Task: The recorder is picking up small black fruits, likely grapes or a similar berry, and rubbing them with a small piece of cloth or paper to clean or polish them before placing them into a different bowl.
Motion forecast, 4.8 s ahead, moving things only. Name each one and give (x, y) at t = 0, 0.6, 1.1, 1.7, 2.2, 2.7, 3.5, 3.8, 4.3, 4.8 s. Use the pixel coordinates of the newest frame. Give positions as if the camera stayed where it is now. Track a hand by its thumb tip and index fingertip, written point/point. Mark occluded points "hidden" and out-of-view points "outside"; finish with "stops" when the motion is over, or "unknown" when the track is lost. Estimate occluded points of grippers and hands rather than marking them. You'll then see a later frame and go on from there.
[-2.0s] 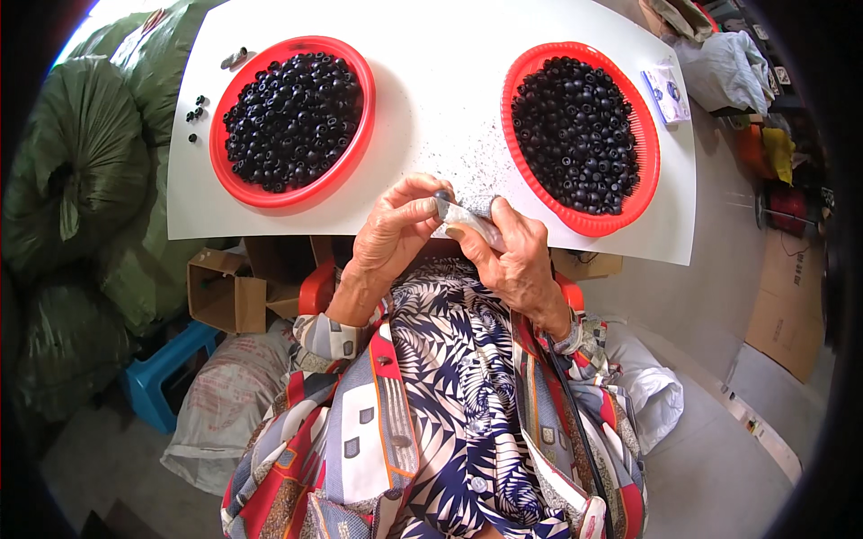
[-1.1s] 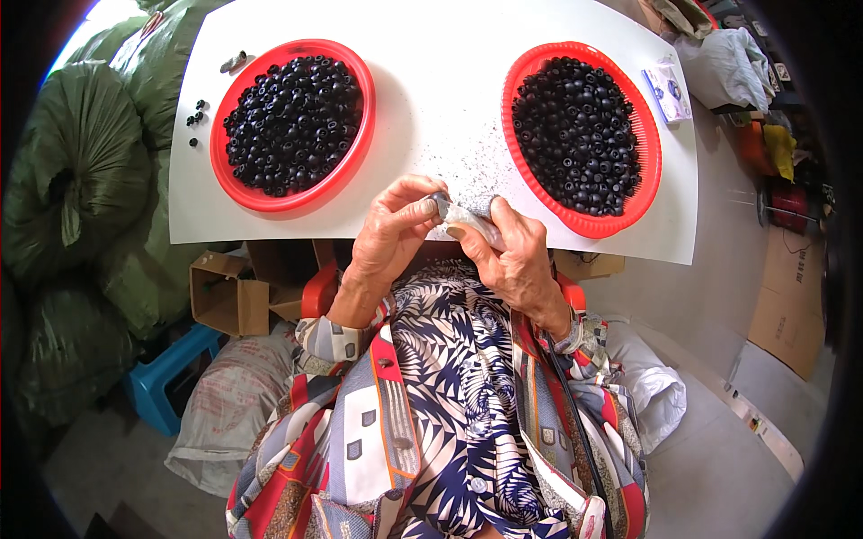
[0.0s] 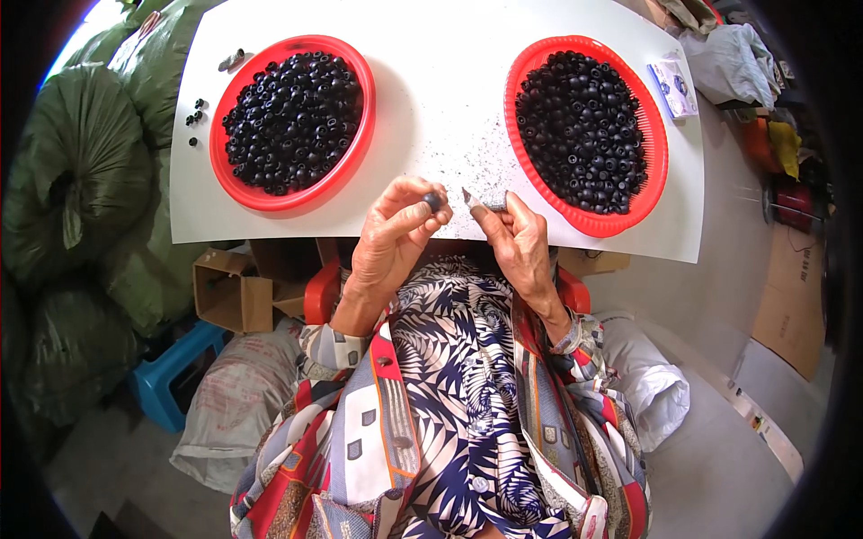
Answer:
small knife with cloth-wrapped handle: (480, 212) (481, 217) (478, 231) (475, 233) (473, 230) (472, 228) (474, 212) (469, 214) (484, 206) (474, 207)
left hand: (422, 208)/(429, 187) (428, 207)/(437, 195) (429, 209)/(441, 195) (423, 204)/(436, 196) (428, 211)/(438, 195) (430, 213)/(438, 194) (413, 211)/(414, 200) (415, 205)/(423, 189) (377, 189)/(382, 174) (315, 154)/(311, 144)
right hand: (476, 211)/(501, 229) (480, 220)/(501, 234) (465, 251)/(458, 235) (458, 242)/(481, 236) (460, 247)/(458, 231) (460, 244)/(465, 229) (476, 215)/(497, 231) (474, 220)/(492, 230) (477, 211)/(502, 222) (468, 212)/(486, 212)

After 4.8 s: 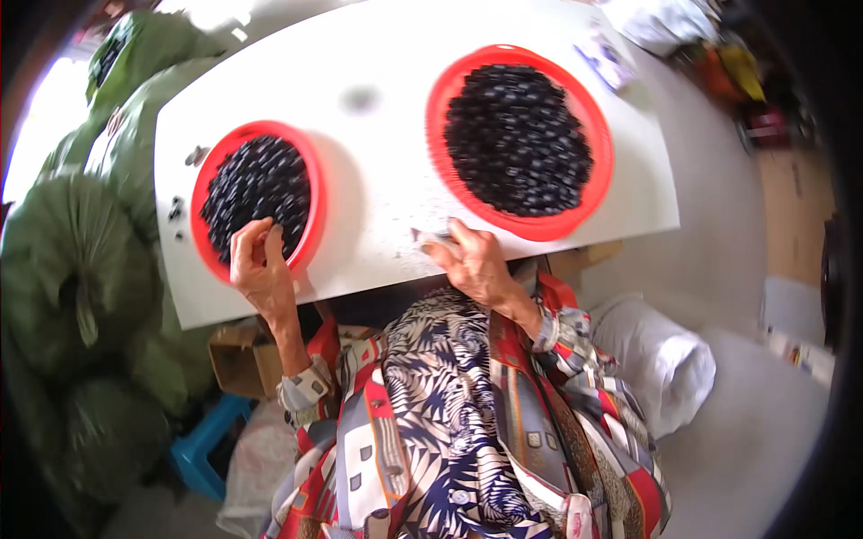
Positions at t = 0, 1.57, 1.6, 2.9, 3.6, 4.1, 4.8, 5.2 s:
small knife with cloth-wrapped handle: (433, 241) (438, 239) (437, 240) (427, 262) (424, 263) (411, 242) (433, 237) (440, 236)
small black bead: hidden (399, 228) (397, 230) (399, 246) (397, 248) (370, 285) (385, 256) (399, 253)
left hand: (282, 227)/(276, 219) (387, 232)/(395, 214) (384, 234)/(393, 216) (388, 255)/(389, 237) (384, 255)/(386, 241) (363, 288)/(364, 283) (374, 261)/(385, 242) (386, 255)/(398, 244)
right hand: (427, 248)/(446, 243) (425, 249)/(442, 242) (426, 249)/(439, 239) (415, 275)/(441, 263) (412, 277)/(440, 263) (407, 260)/(432, 251) (433, 244)/(453, 246) (435, 241)/(459, 246)

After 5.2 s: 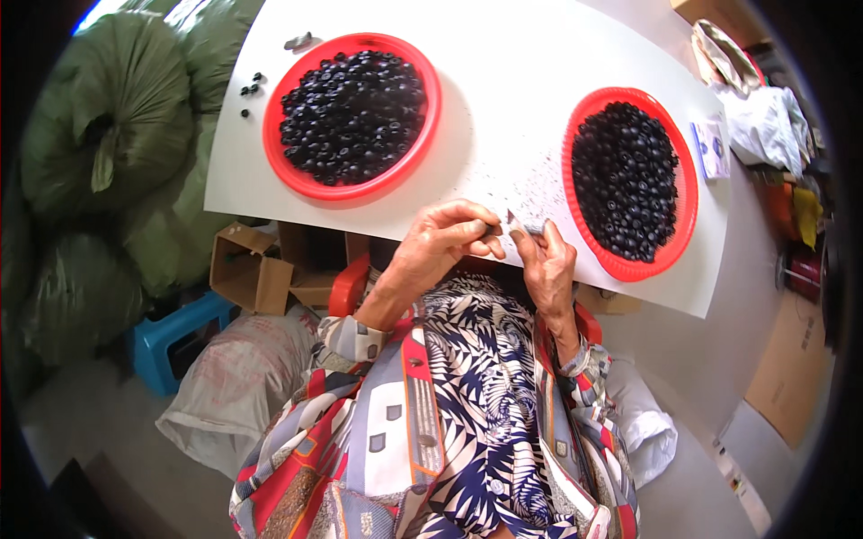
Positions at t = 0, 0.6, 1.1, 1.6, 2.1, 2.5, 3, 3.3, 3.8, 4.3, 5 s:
small knife with cloth-wrapped handle: (519, 229) (518, 230) (502, 228) (494, 219) (498, 220) (508, 226) (512, 229) stops
small black bead: hidden hidden hidden hidden hidden (586, 180) (501, 208) (485, 194) (490, 199) (492, 202) (496, 210)
left hand: (475, 226)/(491, 220) (317, 141)/(307, 131) (526, 158)/(533, 143) (567, 142)/(579, 129) (565, 142)/(581, 138) (576, 187)/(593, 173) (481, 203)/(495, 191) (468, 195)/(483, 183) (473, 191)/(490, 186) (482, 202)/(497, 185) (485, 211)/(500, 196)
right hand: (514, 232)/(531, 246) (514, 233)/(528, 243) (494, 234)/(506, 230) (486, 228)/(499, 221) (490, 230)/(486, 211) (498, 226)/(508, 219) (501, 229)/(522, 234) (507, 227)/(524, 233) stops

